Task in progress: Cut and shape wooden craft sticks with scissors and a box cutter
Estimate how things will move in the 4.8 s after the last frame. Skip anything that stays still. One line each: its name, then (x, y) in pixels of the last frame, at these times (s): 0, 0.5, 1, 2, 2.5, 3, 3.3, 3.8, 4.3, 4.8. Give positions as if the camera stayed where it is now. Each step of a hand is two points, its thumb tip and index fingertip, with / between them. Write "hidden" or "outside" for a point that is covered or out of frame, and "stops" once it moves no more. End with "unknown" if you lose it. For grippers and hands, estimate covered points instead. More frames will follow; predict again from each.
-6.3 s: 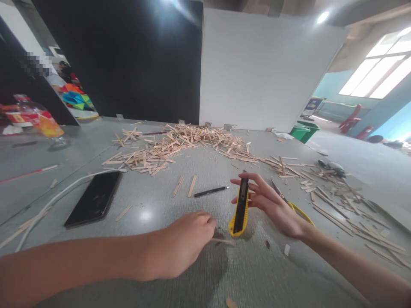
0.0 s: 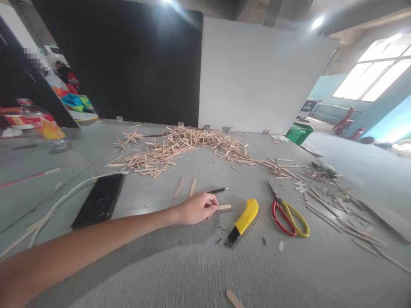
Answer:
yellow box cutter: (244, 221) (241, 221) (245, 206) (236, 214) (236, 215) (232, 212) (232, 216) (247, 213) (237, 219) (238, 221)
wooden craft stick with a slot: (222, 208) (220, 207) (217, 205) (216, 213) (217, 215) (215, 211) (217, 216) (216, 212) (217, 220) (217, 221)
left hand: (224, 210)/(219, 214) (218, 208)/(222, 209) (216, 210)/(219, 209) (212, 219)/(221, 217) (214, 222)/(221, 219) (215, 217)/(220, 218) (213, 222)/(218, 217) (214, 221)/(219, 218) (219, 227)/(225, 224) (220, 229)/(224, 230)

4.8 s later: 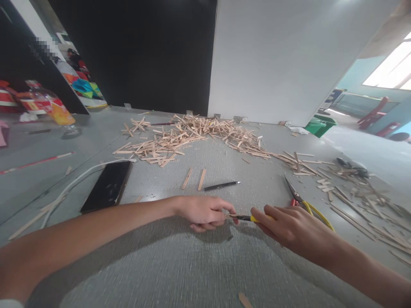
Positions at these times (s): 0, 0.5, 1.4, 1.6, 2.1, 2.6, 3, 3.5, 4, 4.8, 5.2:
yellow box cutter: (254, 219) (254, 218) (250, 217) (251, 218) (249, 214) (250, 221) (252, 218) (247, 220) (246, 215) (239, 212) (246, 209)
wooden craft stick with a slot: (229, 216) (230, 215) (231, 212) (232, 214) (232, 214) (233, 218) (234, 217) (232, 216) (232, 216) (231, 212) (232, 209)
left hand: (233, 226)/(237, 227) (229, 225)/(240, 221) (229, 225)/(237, 223) (228, 223)/(237, 222) (226, 226)/(236, 221) (233, 223)/(219, 225) (234, 218)/(219, 225) (229, 219)/(218, 224) (229, 218)/(218, 223) (231, 218)/(222, 224) (234, 212)/(222, 220)
right hand: (266, 219)/(255, 217) (269, 216)/(254, 216) (265, 215)/(260, 221) (260, 217)/(259, 221) (256, 215)/(257, 220) (270, 222)/(261, 227) (263, 223)/(261, 228) (272, 221)/(262, 229) (270, 219)/(263, 228) (261, 216)/(259, 227) (259, 213)/(257, 219)

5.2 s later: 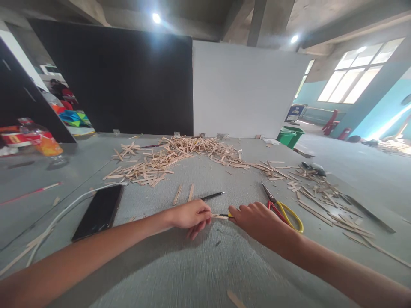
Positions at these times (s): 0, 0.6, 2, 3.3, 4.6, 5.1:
yellow box cutter: (231, 216) (249, 209) (234, 225) (247, 227) (247, 222) (257, 231)
wooden craft stick with a slot: (218, 216) (215, 180) (210, 202) (222, 205) (217, 202) (227, 220)
left hand: (219, 219)/(210, 228) (225, 202)/(215, 169) (217, 222)/(214, 195) (224, 256)/(232, 218) (232, 221)/(228, 205) (246, 244)/(229, 229)
right hand: (241, 217)/(239, 222) (240, 215)/(243, 231) (252, 252)/(234, 242) (250, 234)/(256, 249) (242, 226)/(249, 243) (262, 232)/(266, 242)

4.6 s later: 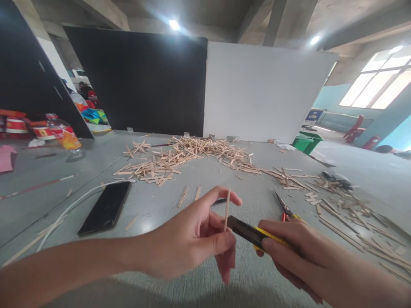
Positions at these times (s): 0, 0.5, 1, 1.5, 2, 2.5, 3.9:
yellow box cutter: (260, 237) (273, 249) (277, 226) (280, 210) (265, 235) (256, 234) (256, 234)
wooden craft stick with a slot: (227, 210) (239, 235) (226, 222) (226, 199) (238, 200) (236, 229) (235, 198)
left hand: (245, 237)/(240, 216) (264, 272)/(241, 246) (245, 238)/(227, 225) (243, 213)/(234, 229) (233, 211)/(229, 234) (238, 235)/(244, 231) (240, 208)/(233, 208)
right hand: (255, 241)/(262, 262) (280, 252)/(283, 264) unknown

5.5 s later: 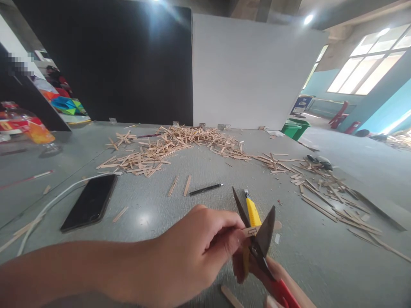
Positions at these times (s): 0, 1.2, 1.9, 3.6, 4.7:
yellow box cutter: (253, 214) (253, 214) (256, 218) (260, 233) (226, 213)
wooden craft stick with a slot: (252, 231) (238, 193) (236, 201) (221, 211) (218, 219)
scissors with red and yellow handles: hidden (276, 202) (275, 214) stops
left hand: (253, 234)/(245, 271) (230, 195)/(228, 217) (226, 201)/(221, 224) (213, 205)/(203, 229) (213, 214)/(209, 227)

